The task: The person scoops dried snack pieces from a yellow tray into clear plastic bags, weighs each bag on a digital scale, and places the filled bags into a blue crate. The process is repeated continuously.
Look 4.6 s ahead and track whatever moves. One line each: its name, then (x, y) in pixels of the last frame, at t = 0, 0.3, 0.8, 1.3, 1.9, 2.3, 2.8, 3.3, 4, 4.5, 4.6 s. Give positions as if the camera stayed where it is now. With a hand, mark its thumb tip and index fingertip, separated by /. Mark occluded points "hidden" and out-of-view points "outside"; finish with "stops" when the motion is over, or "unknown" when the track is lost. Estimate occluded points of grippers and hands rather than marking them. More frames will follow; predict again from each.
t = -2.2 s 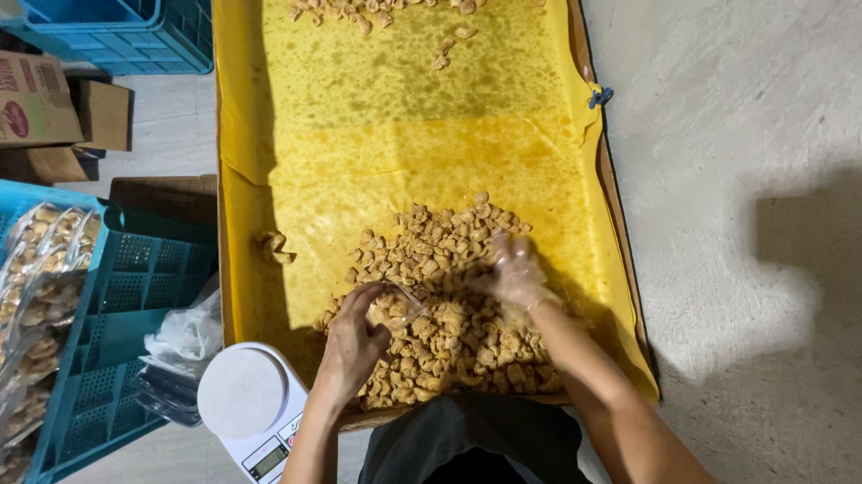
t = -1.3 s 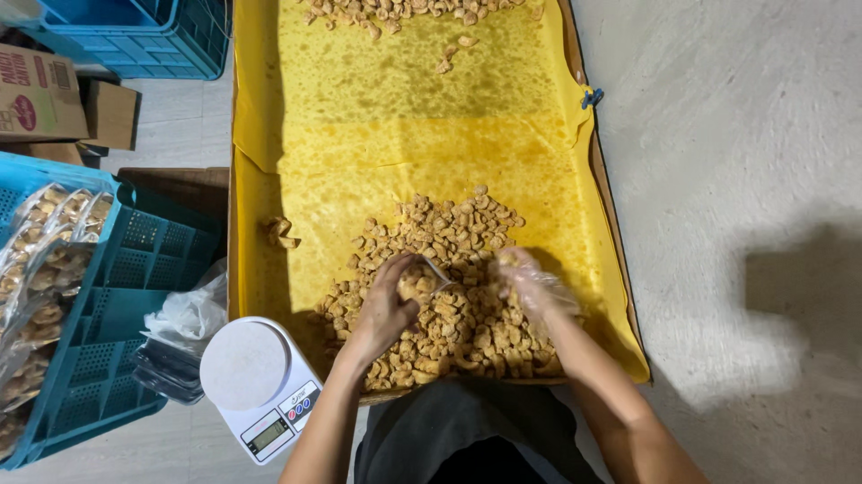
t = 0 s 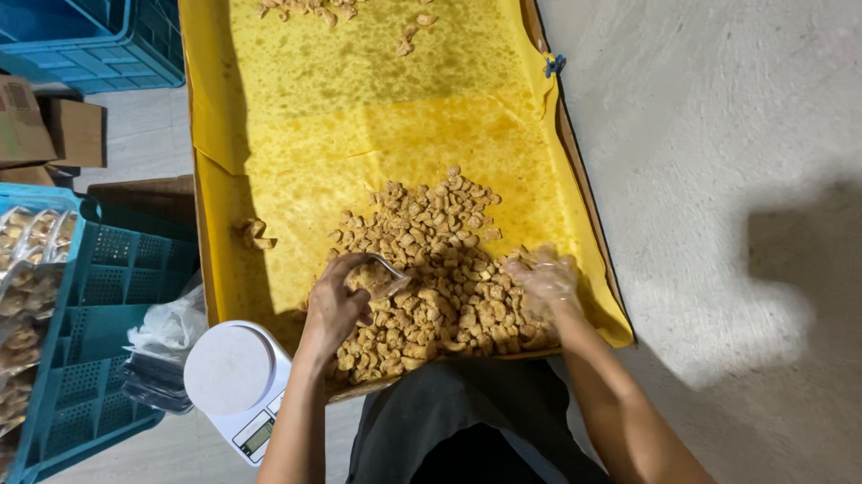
clear plastic pouch with silver back: (379, 280) (381, 284) (411, 268) (428, 250) (379, 253) (378, 266) (382, 262) (411, 248) (385, 273) (361, 288) (363, 286)
left hand: (361, 295)/(364, 259) (364, 300)/(372, 263) (420, 285)/(410, 249) (427, 271)/(418, 227) (369, 281)/(378, 247) (357, 294)/(368, 252) (372, 292)/(375, 242) (416, 270)/(406, 228) (373, 294)/(377, 255) (350, 311)/(354, 268) (352, 311)/(355, 268)
right hand: (501, 260)/(528, 254) (471, 272)/(479, 255) (480, 211)/(462, 210) (456, 208)/(454, 185) (505, 163)/(483, 161) (409, 215)/(427, 183) (455, 232)/(453, 216) (426, 232)/(423, 198) (526, 221)/(524, 204) (488, 261)/(482, 245) (480, 264)/(477, 254)

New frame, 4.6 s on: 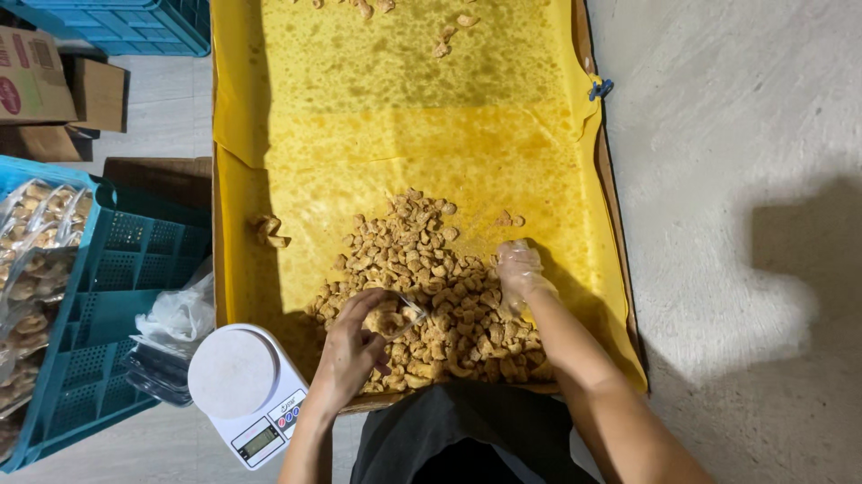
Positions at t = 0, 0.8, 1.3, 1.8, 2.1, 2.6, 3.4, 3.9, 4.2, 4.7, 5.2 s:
clear plastic pouch with silver back: (395, 313) (416, 309) (299, 347) (135, 429) (124, 438) (128, 431) (240, 323) (315, 229) (328, 216) (352, 319) (386, 363)
left hand: (380, 337)/(387, 290) (405, 327)/(416, 285) (280, 368)/(285, 321) (94, 445)/(86, 405) outside/(35, 470) (152, 468)/(78, 422) (187, 302)/(185, 303) (255, 194)/(248, 207) (279, 210)/(259, 204) (331, 262)/(323, 252) (349, 287)/(352, 286)
right hand: (508, 286)/(506, 274) (515, 268)/(514, 230) (470, 294)/(470, 272) (422, 310)/(420, 282) (420, 307)/(419, 281) (407, 311)/(409, 283) (389, 312)/(380, 289) (387, 266)/(363, 250) (390, 272)/(381, 246) (420, 263)/(397, 257) (375, 294)/(363, 271)

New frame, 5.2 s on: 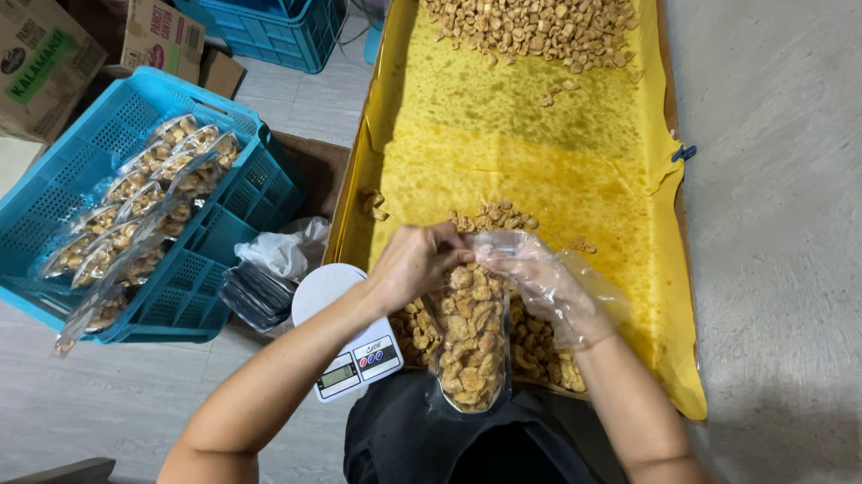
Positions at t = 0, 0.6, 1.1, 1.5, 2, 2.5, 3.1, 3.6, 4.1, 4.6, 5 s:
clear plastic pouch with silver back: (471, 325) (465, 321) (466, 328) (423, 329) (190, 109) (217, 133) stops
clear plastic pouch with silver back: hidden hidden hidden hidden hidden hidden hidden (226, 306) (380, 225) (475, 236) (457, 251)
left hand: (462, 248)/(461, 250) (498, 253)/(488, 248) (429, 263)/(424, 259) (385, 259)/(403, 247) (160, 101)/(169, 75) (219, 133)/(198, 106) (233, 317)/(227, 316) (217, 314)/(220, 316) (421, 276)/(414, 279) (459, 269)/(473, 263) (448, 277)/(463, 242)
right hand: (486, 257)/(471, 242) (502, 257)/(501, 254) (514, 271)/(509, 263) (455, 255)/(446, 254) (451, 248)/(442, 243) (467, 273)/(459, 264) (407, 250)/(410, 246) (440, 258)/(441, 257) (431, 267)/(429, 273) (477, 274)/(473, 275) (482, 253)/(478, 263)

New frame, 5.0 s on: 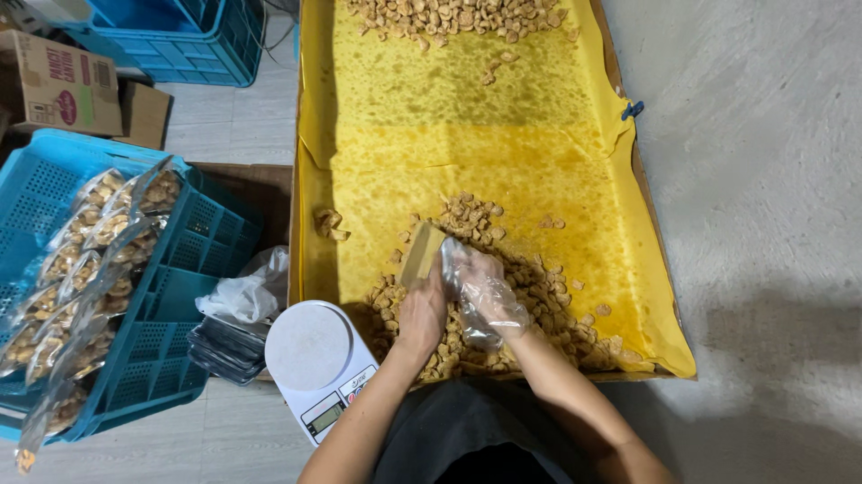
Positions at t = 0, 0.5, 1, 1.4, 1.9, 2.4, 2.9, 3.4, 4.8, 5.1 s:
clear plastic pouch with silver back: (428, 258) (429, 244) (428, 254) (423, 266) (431, 263) (452, 257) (431, 259) (301, 258) (447, 265) (499, 265)
left hand: (425, 286)/(432, 248) (410, 277)/(386, 236) (359, 258)/(355, 253) (371, 255)/(367, 253) (367, 248)/(373, 255) (370, 248)/(375, 251) (400, 272)/(436, 246) (277, 287)/(288, 240) (424, 287)/(448, 243) (506, 288)/(500, 243)
right hand: (454, 256)/(452, 265) (435, 263)/(423, 269) (497, 276)/(475, 252) (464, 282)/(464, 296) (478, 280)/(479, 291) (509, 268)/(494, 256) (435, 269)/(417, 231) (343, 312)/(332, 286) (503, 292)/(509, 272) (574, 244)/(567, 228)

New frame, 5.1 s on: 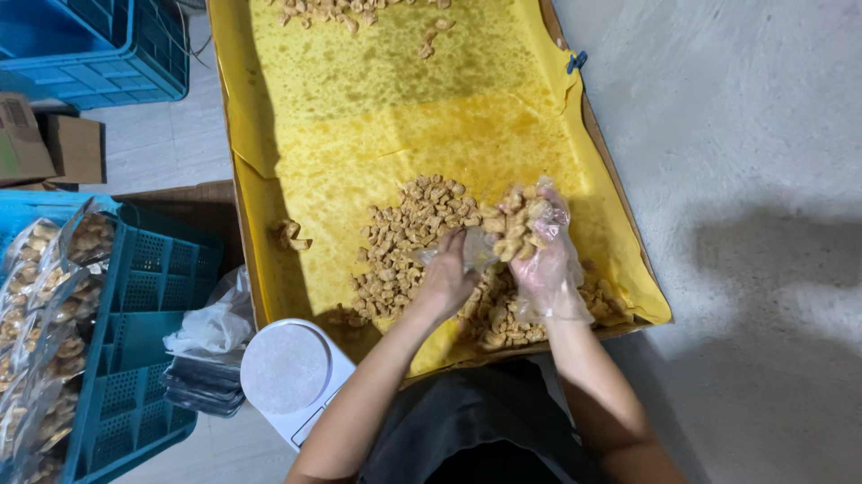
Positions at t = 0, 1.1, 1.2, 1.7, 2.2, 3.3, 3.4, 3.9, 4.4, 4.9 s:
clear plastic pouch with silver back: (465, 250) (482, 230) (472, 228) (453, 240) (429, 242) (478, 230) (480, 229) (486, 233) (473, 231) (446, 244)
left hand: (475, 273)/(462, 228) (488, 245)/(472, 212) (475, 243)/(456, 207) (446, 256)/(434, 214) (423, 261)/(410, 217) (484, 260)/(467, 207) (485, 261)/(469, 206) (495, 257)/(481, 211) (486, 250)/(470, 217) (424, 273)/(436, 223)
right hand: (533, 217)/(525, 201) (554, 225)/(544, 216) (588, 239)/(595, 234) (522, 277)/(563, 254) (514, 292)/(518, 255) (541, 199)/(535, 178) (534, 201)/(539, 181) (540, 182)/(537, 170) (590, 195)/(602, 187) (544, 218)/(540, 219)

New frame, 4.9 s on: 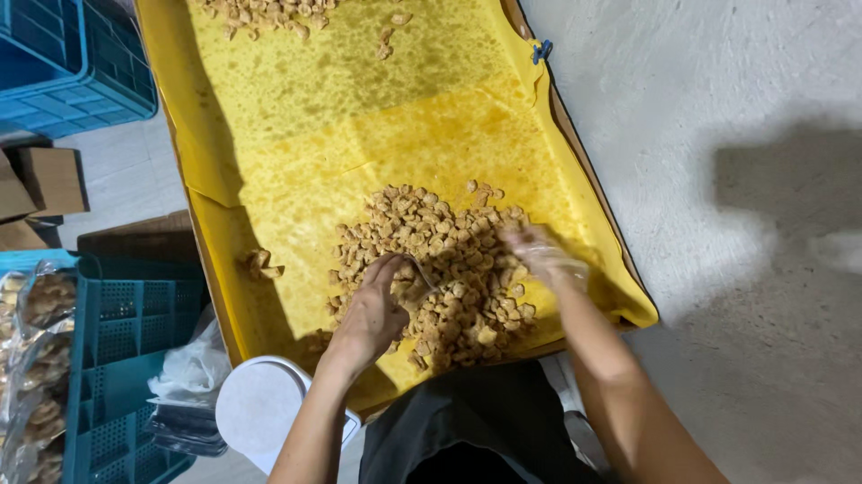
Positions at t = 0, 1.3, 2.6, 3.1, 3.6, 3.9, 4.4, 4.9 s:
clear plastic pouch with silver back: (412, 282) (461, 266) (405, 265) (407, 275) (379, 286) (364, 310) (316, 349) (178, 473)
left hand: (390, 316)/(400, 260) (460, 293)/(446, 246) (396, 295)/(395, 247) (392, 291)/(391, 247) (362, 300)/(361, 261) (346, 320)/(342, 280) (298, 360)/(285, 324) outside/(119, 471)
right hand: (524, 229)/(522, 227) (502, 235)/(499, 212) (425, 241)/(445, 219) (427, 240)/(447, 220) (466, 242)/(477, 229) (469, 254)/(480, 239) (437, 261)/(444, 247) (398, 281)/(399, 264)

